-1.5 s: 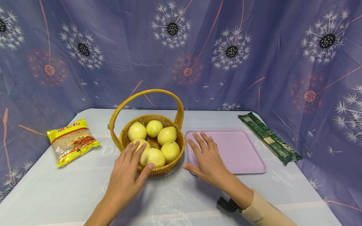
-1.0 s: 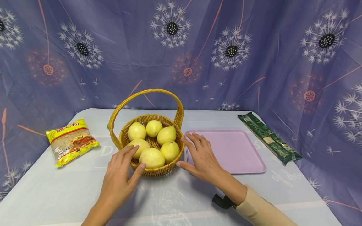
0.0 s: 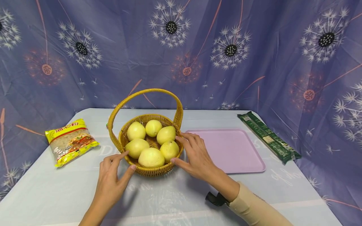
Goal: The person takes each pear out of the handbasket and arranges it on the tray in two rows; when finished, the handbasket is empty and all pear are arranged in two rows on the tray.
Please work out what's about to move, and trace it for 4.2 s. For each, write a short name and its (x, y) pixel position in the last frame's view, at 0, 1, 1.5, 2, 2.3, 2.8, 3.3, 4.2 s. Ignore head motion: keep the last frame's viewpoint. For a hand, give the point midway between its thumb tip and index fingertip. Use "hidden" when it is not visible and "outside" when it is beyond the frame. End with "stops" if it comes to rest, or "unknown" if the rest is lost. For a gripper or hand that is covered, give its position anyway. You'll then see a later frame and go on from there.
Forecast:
right hand: (173, 150) (171, 151) (168, 151) (168, 149) (167, 148) (158, 150) (151, 152) (148, 157)

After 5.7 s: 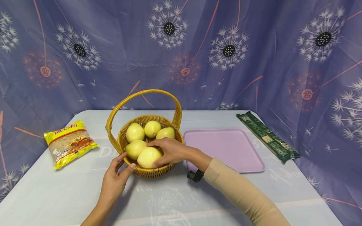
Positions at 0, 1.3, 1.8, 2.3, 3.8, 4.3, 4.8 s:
yellow pear: (150, 157) (166, 139) (177, 133) (187, 130) (197, 129) stops
right hand: (148, 157) (165, 138) (177, 132) (189, 129) (197, 126) (196, 127) (196, 128)

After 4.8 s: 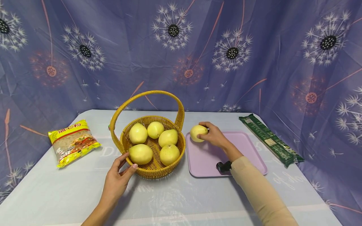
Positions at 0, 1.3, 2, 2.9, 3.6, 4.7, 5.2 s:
right hand: (198, 130) (197, 131) (196, 131) (197, 131) (198, 131) (188, 135) (170, 146)

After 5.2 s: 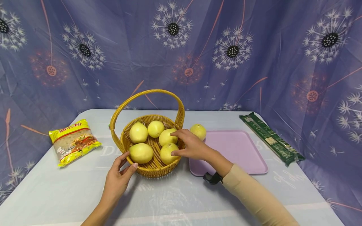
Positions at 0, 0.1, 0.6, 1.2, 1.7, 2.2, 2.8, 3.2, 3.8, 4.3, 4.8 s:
yellow pear: (169, 153) (169, 153) (169, 154) (164, 155) (159, 157) (159, 157) (160, 156) (161, 154) (166, 147) (174, 142) (186, 137)
right hand: (171, 145) (169, 147) (166, 152) (160, 155) (156, 156) (156, 157) (156, 156) (157, 154) (163, 146) (173, 141) (186, 135)

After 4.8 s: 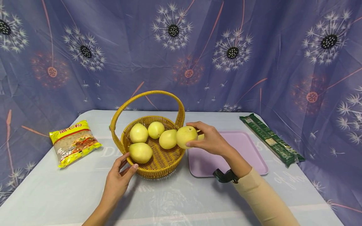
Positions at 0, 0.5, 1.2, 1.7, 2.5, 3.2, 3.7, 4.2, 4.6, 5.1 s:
yellow pear: (187, 137) (200, 134) (212, 132) (217, 131) (218, 133) stops
right hand: (186, 135) (200, 132) (212, 129) (217, 128) (219, 129) (220, 129) (221, 129) (214, 127) (195, 132) (171, 138)

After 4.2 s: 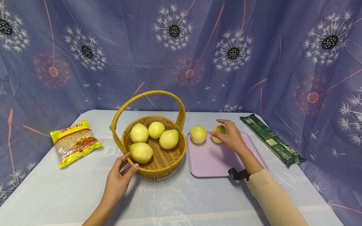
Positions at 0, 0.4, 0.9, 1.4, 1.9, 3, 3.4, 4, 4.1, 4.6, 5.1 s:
yellow pear: (169, 139) (169, 139) (169, 139) (168, 139) (167, 141) (166, 144) (163, 146) (164, 147) stops
right hand: (214, 127) (195, 132) (172, 138) (163, 137) (163, 140) (163, 145) (161, 147) (162, 146) (162, 146) stops

